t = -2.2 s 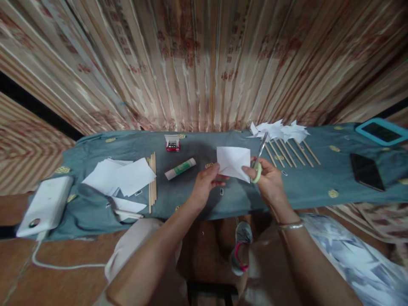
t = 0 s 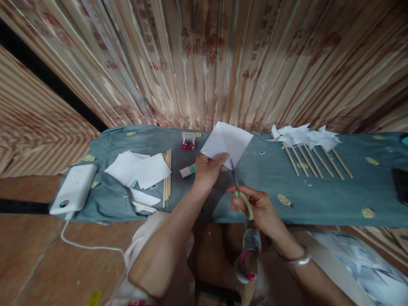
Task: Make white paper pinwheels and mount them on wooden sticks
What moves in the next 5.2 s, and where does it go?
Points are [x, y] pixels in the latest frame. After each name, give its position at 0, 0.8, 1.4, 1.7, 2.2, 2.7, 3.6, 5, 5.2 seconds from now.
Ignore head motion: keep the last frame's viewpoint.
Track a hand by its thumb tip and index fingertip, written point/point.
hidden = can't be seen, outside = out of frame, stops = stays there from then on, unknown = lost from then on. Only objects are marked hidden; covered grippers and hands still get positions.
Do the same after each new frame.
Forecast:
white paper square: [226, 144] [229, 146] [229, 146] [230, 147] [232, 150] [233, 150] stops
left hand: [229, 154]/[225, 156] [231, 157]/[227, 157] [230, 158]/[226, 160] [231, 159]/[227, 162] [232, 161]/[228, 163] [232, 162]/[228, 166] stops

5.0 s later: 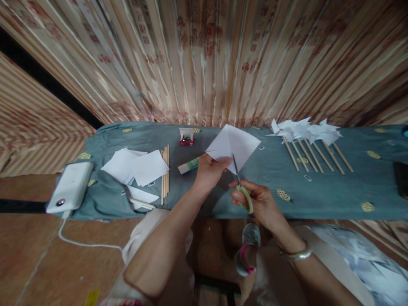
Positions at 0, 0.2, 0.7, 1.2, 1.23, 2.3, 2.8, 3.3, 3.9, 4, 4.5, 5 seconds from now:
white paper square: [233, 147] [233, 147] [232, 147] [232, 147] [232, 147] [225, 141] [239, 156] [240, 164] [236, 158] [234, 159] [218, 144] [212, 139]
green-handled scissors: [240, 184] [240, 183] [239, 183] [239, 184] [239, 183] [253, 171] [278, 154] [269, 156] [265, 153] [263, 154] [239, 177] [235, 187]
left hand: [232, 160]/[228, 163] [232, 160]/[227, 163] [231, 160]/[228, 163] [232, 159]/[228, 163] [232, 159]/[228, 162] [224, 154]/[223, 157] [233, 165]/[233, 162] [236, 165]/[234, 166] [235, 159]/[233, 165] [233, 158]/[232, 162] [214, 144]/[213, 147] [209, 140]/[209, 145]
right hand: [230, 195]/[230, 189] [229, 195]/[231, 189] [230, 196]/[232, 189] [229, 196]/[230, 189] [229, 196]/[230, 189] [244, 174]/[240, 173] [264, 158]/[262, 155] [251, 162]/[255, 158] [248, 158]/[251, 156] [246, 158]/[248, 157] [234, 180]/[228, 180] [233, 196]/[225, 192]

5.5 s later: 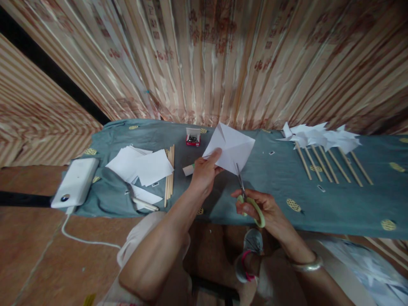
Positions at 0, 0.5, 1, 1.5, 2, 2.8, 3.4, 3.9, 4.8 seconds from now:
white paper square: [229, 148] [231, 149] [232, 150] [231, 150] [231, 150] [234, 153] [237, 155] stops
left hand: [225, 148]/[224, 153] [227, 150]/[226, 154] [227, 150]/[227, 154] [228, 151]/[226, 154] [228, 150]/[226, 154] [231, 153]/[229, 156] [234, 156]/[232, 159] stops

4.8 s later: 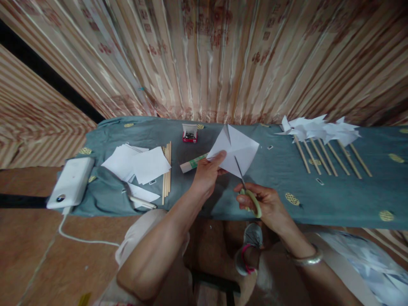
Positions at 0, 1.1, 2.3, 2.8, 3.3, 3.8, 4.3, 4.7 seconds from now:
white paper square: [233, 150] [224, 143] [245, 170] [239, 163] [232, 153] [233, 154] [233, 154] [240, 163]
green-handled scissors: [245, 186] [245, 191] [284, 169] [285, 173] [250, 190] [248, 190] [248, 189] [288, 171]
left hand: [230, 152]/[229, 155] [221, 143]/[219, 148] [244, 167]/[241, 168] [239, 163]/[236, 159] [231, 154]/[229, 153] [235, 153]/[230, 152] [234, 153]/[230, 151] [241, 162]/[237, 161]
right hand: [235, 198]/[236, 194] [240, 204]/[238, 201] [262, 176]/[266, 170] [267, 175]/[267, 173] [248, 200]/[238, 202] [242, 201]/[236, 202] [242, 201]/[238, 200] [267, 177]/[270, 173]

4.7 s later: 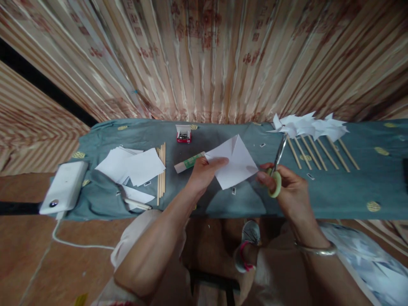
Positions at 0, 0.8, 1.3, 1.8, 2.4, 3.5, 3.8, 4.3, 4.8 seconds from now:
white paper square: [231, 162] [241, 158] [226, 160] [201, 144] [209, 142] [213, 144] stops
green-handled scissors: [276, 167] [274, 159] [256, 163] [237, 169] [228, 192] [228, 189] stops
left hand: [231, 160]/[228, 159] [242, 163]/[240, 164] [229, 167]/[224, 161] [208, 158]/[204, 161] [213, 155]/[211, 161] [217, 157]/[214, 163] stops
right hand: [257, 174]/[260, 170] [253, 165]/[259, 162] [236, 171]/[243, 165] [223, 178]/[224, 173] [219, 203]/[218, 200] [219, 201]/[219, 197] stops

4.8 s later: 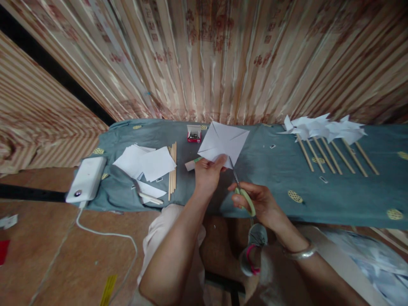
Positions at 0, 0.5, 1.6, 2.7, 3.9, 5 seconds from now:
white paper square: [223, 144] [222, 144] [228, 148] [231, 150] [217, 146] [227, 174]
green-handled scissors: [238, 185] [239, 186] [240, 184] [240, 183] [241, 190] [263, 172]
green and white glue stick: [193, 164] [193, 164] [193, 164] [193, 164] hidden [203, 160]
left hand: [227, 155]/[225, 161] [227, 155]/[224, 161] [229, 160]/[225, 163] [231, 162]/[227, 165] [221, 157]/[216, 157] [196, 164]/[198, 157]
right hand: [230, 197]/[230, 193] [230, 197]/[231, 193] [230, 197]/[231, 192] [230, 194]/[232, 191] [236, 198]/[238, 191] [267, 176]/[271, 174]

